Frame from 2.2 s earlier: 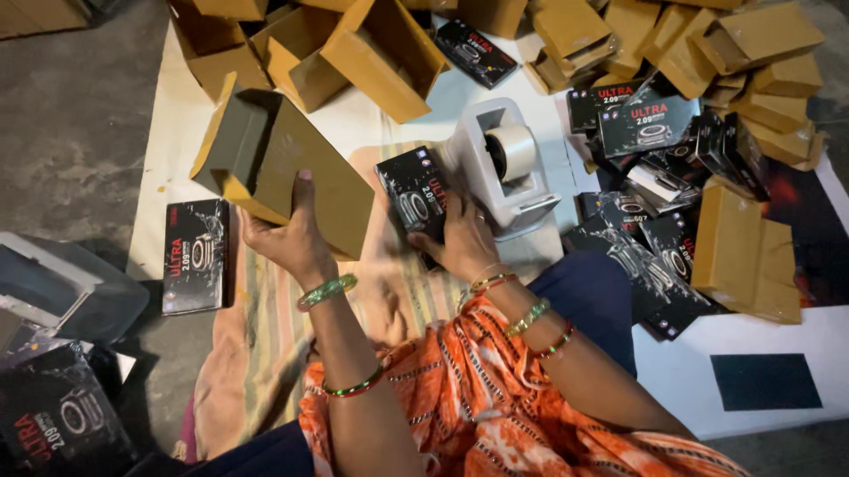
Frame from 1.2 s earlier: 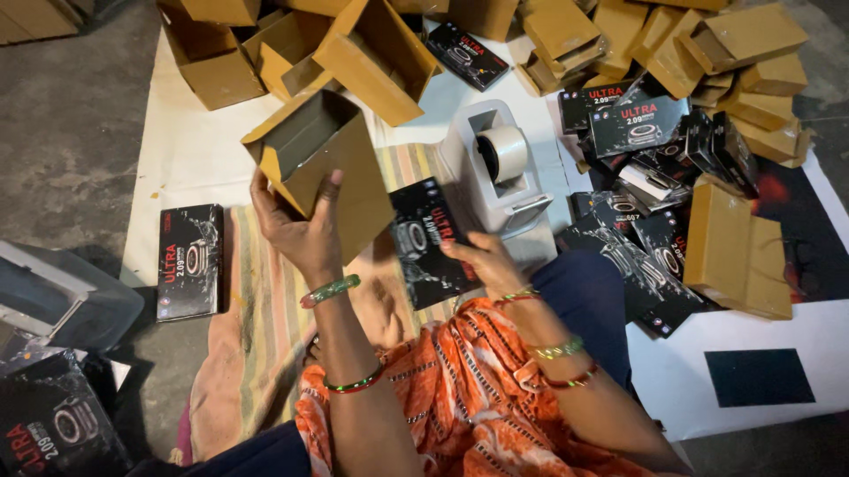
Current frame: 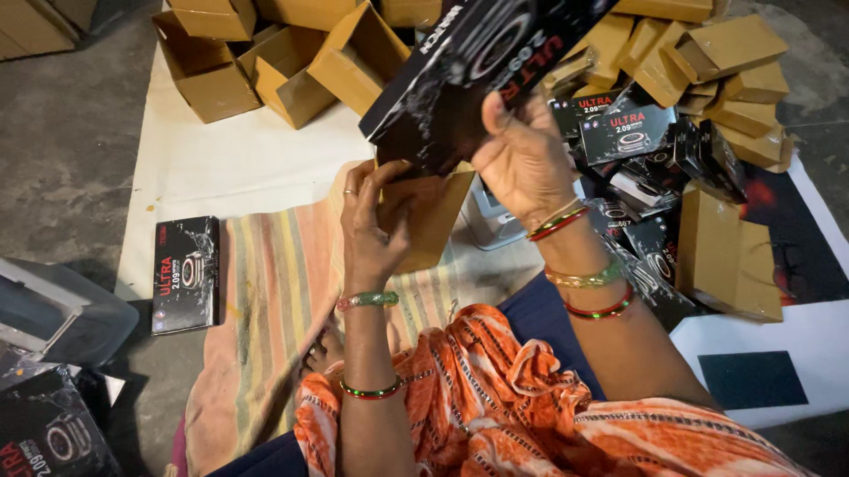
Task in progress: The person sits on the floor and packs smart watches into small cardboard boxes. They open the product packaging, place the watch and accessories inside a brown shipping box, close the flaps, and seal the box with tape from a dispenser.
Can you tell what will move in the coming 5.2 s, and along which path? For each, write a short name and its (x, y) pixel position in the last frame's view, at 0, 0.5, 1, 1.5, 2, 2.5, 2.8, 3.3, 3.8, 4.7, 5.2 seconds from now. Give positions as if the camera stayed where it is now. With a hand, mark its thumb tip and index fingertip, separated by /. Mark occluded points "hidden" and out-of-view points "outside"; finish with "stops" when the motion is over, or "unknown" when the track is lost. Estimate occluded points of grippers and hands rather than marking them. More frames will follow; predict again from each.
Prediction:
brown cardboard shipping box: (427, 219) (421, 215) (419, 218) (407, 203) (403, 204) (400, 211) stops
black smart watch box: (478, 73) (505, 79) (453, 111) (407, 162) (407, 168) (399, 173) hidden hidden hidden hidden hidden
left hand: (402, 207)/(400, 165) (410, 195)/(369, 151) (412, 197)/(371, 149) (401, 196)/(349, 143) (388, 189)/(365, 168) (351, 172)/(341, 150) (353, 168)/(355, 160) (355, 170)/(365, 164) (381, 195)/(362, 170) (389, 183)/(371, 174) (399, 186)/(385, 169)
right hand: (492, 104)/(500, 69) (478, 132)/(497, 86) (459, 155)/(465, 133) (446, 156)/(452, 109) (443, 151)/(434, 132) (441, 168)/(431, 148) (443, 172)/(429, 156) (439, 180)/(426, 155) (430, 216)/(419, 162) (414, 189)/(411, 167) (477, 173)/(465, 172)

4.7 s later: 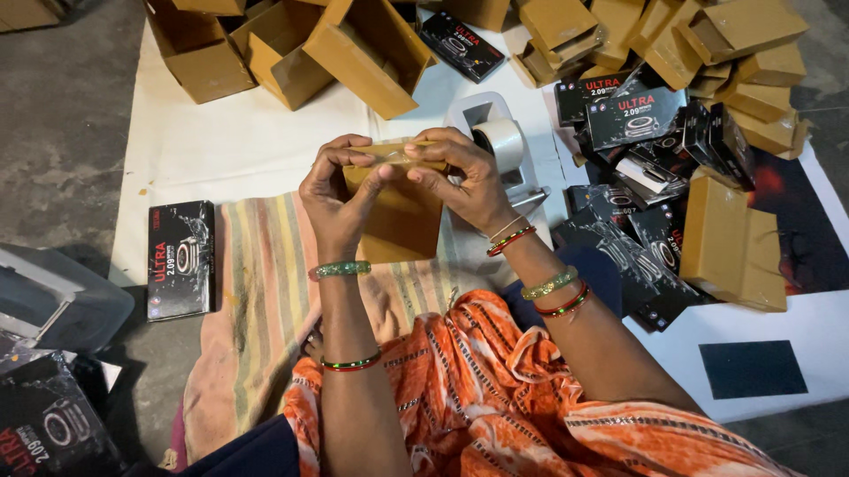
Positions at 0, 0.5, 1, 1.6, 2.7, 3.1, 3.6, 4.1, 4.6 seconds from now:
brown cardboard shipping box: (398, 207) (401, 202) (397, 197) (395, 201) (390, 206) (381, 216) (386, 220) (404, 222) (399, 219)
strip of clear tape: hidden hidden hidden (532, 196) (434, 205) (378, 168) hidden hidden hidden
left hand: (387, 169)/(368, 161) (398, 173)/(382, 155) (397, 173)/(379, 154) (394, 173)/(375, 157) (383, 172)/(373, 155) (380, 176)/(373, 159) (396, 198)/(372, 166) (388, 166)/(377, 165) (401, 180)/(381, 158)
right hand: (412, 176)/(409, 153) (478, 159)/(466, 158) (519, 183)/(520, 194) (543, 200)/(539, 196) (459, 201)/(453, 192) (396, 189)/(390, 180) (392, 182)/(395, 107) (410, 164)/(409, 156) (410, 180)/(411, 152)

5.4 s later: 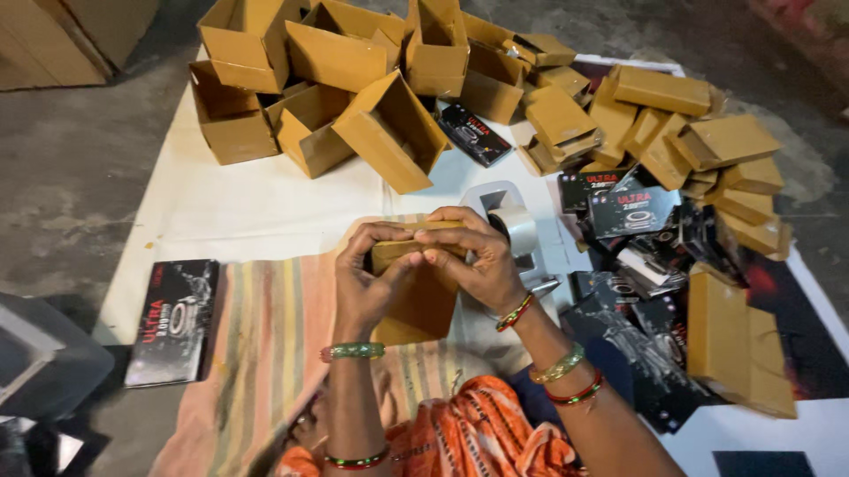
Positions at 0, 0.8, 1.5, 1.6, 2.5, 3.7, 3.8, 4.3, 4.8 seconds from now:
brown cardboard shipping box: (418, 291) (397, 314) (441, 288) (440, 289) (667, 246) (672, 312) stops
black smart watch box lid: hidden hidden hidden hidden hidden (608, 294) (626, 254) (434, 248) (413, 266)
left hand: (421, 256)/(405, 240) (419, 270)/(388, 221) (427, 275)/(408, 251) (424, 274)/(405, 255) (417, 252)/(385, 226) (408, 258)/(388, 241) (409, 258)/(388, 243) (376, 249)/(405, 242) (379, 270)/(386, 258)
right hand: (428, 256)/(422, 237) (425, 270)/(422, 244) (431, 298)/(458, 226) (428, 299)/(452, 233) (664, 260)/(684, 238) (610, 274)/(631, 284) (631, 226)/(655, 231) (436, 209)/(446, 186) (397, 307)/(433, 245)

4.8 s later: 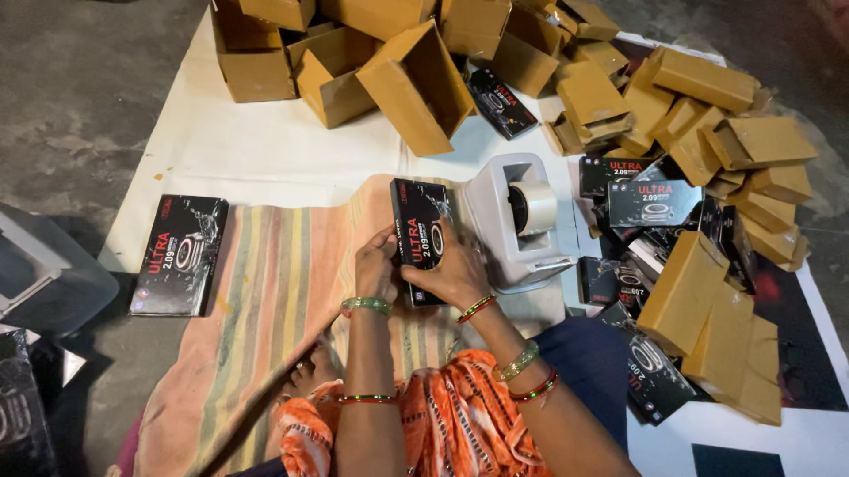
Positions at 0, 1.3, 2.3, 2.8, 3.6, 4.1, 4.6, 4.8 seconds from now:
black smart watch box lid: (427, 236) (432, 232) (433, 228) (447, 236) stops
white plastic watch tray: hidden hidden (408, 249) (345, 218) (458, 230) (422, 219) (487, 203) (480, 224)
black watch strap, long piece: hidden hidden hidden (323, 201) (435, 221) (429, 220) (423, 220) (405, 214)
black watch strap, buckle piece: hidden hidden hidden (347, 240) (441, 250) (423, 242) (406, 234) (391, 234)
smart watch body: hidden hidden hidden (383, 254) (471, 270) (437, 265) (406, 261) (389, 262)
white charging cable: hidden hidden hidden (356, 199) (461, 212) (396, 210) (378, 222) (360, 223)
left hand: (393, 236)/(401, 225) (413, 243)/(416, 232) (396, 235)/(402, 236) (333, 222)/(321, 212) (424, 222)/(418, 204) (407, 223)/(426, 205) (373, 222)/(383, 199) (355, 223)/(366, 196)
right hand: (408, 274)/(450, 217) (429, 262)/(441, 228) (436, 257)/(440, 225) (428, 270)/(457, 229) (481, 258)/(473, 247) (427, 279)/(451, 243) (508, 251)/(521, 221) (498, 267)/(512, 238)

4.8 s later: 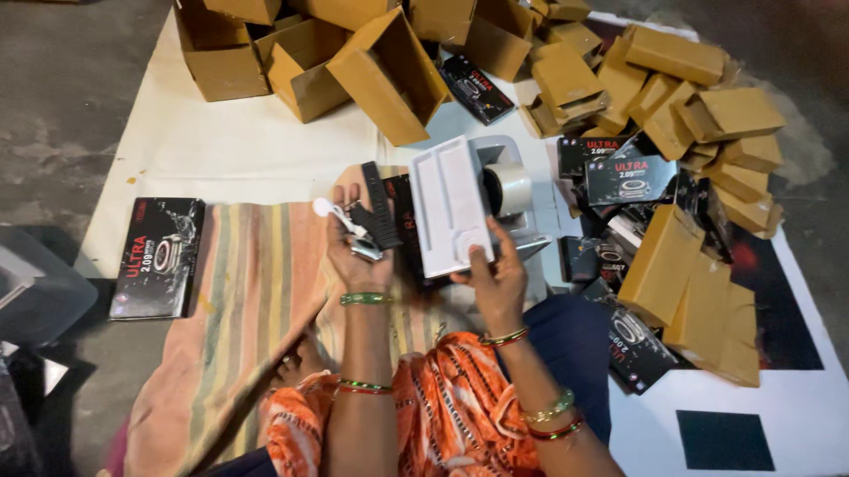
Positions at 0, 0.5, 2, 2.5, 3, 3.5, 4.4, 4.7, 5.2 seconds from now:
white plastic watch tray: (451, 207) (383, 234) (360, 234) stops
black watch strap, long piece: (378, 201) (369, 207) (429, 203) (431, 198) (375, 212) (364, 204) stops
black watch strap, buckle piece: (366, 223) (359, 232) (394, 247) (321, 241) (343, 252) (356, 247) (370, 222) (372, 234) (372, 234)
smart watch body: (366, 250) (355, 256) (354, 254) (262, 246) (289, 245) (310, 241) (310, 251) (323, 248) (358, 237)
white charging cable: (334, 213) (324, 218) (346, 228) (239, 220) (275, 218) (299, 211) (286, 223) (303, 220) (323, 197)
left hand: (329, 213)/(339, 186) (318, 219)/(331, 192) (332, 220)/(352, 206) (229, 223)/(249, 203) (258, 216)/(282, 198) (287, 210)/(308, 195) (274, 222)/(298, 207) (297, 220)/(318, 206) (328, 202)/(347, 197)
right hand: (471, 248)/(485, 219) (415, 290)/(425, 254) (423, 229)/(428, 228) (428, 236)/(437, 225) (381, 235)/(388, 220) (375, 245)/(371, 242) (373, 244)/(370, 239) (367, 228)/(369, 224) (359, 247)/(365, 222)

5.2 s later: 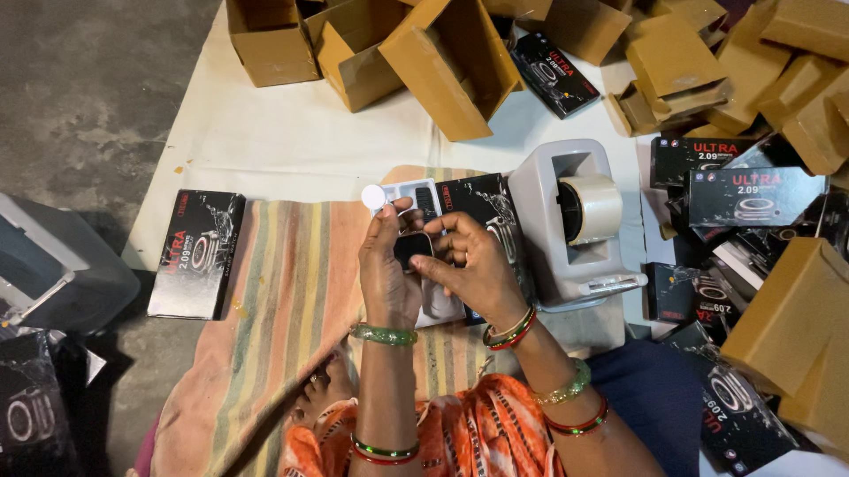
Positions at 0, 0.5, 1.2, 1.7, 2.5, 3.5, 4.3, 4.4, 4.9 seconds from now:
black smart watch box lid: (483, 223) (483, 223) (483, 223) (483, 223) (483, 223) (471, 236) (468, 234) (472, 231) (439, 245)
white plastic watch tray: (422, 252) (422, 252) (422, 252) (422, 252) (422, 252) (396, 255) (383, 254) (388, 257) hidden
black watch strap, long piece: (424, 203) (424, 203) (424, 203) (424, 203) (424, 203) (406, 214) (393, 213) (397, 216) hidden
black watch strap, buckle piece: (431, 247) (431, 247) (431, 247) (431, 247) (431, 247) (415, 245) (402, 245) (406, 247) hidden
smart watch body: (414, 252) (450, 271) (441, 294) (437, 294) (436, 298) (424, 296) (412, 293) (416, 298) hidden
white charging cable: (378, 201) (333, 229) (338, 237) (341, 224) (387, 236) (377, 242) (365, 241) (369, 242) hidden
left hand: (382, 208)/(405, 201) (337, 227)/(356, 224) (342, 235)/(357, 233) (352, 229)/(368, 222) (402, 246)/(382, 250) (367, 246)/(360, 253) (352, 248)/(346, 249) (357, 247)/(350, 250) (392, 239)/(387, 249)
right hand: (415, 263)/(424, 232) (455, 279)/(459, 251) (447, 295)/(450, 276) (445, 297)/(450, 287) (437, 254)/(437, 248) (440, 287)/(492, 215) (448, 295)/(490, 221) (446, 283)/(496, 213) (422, 304)/(465, 222)

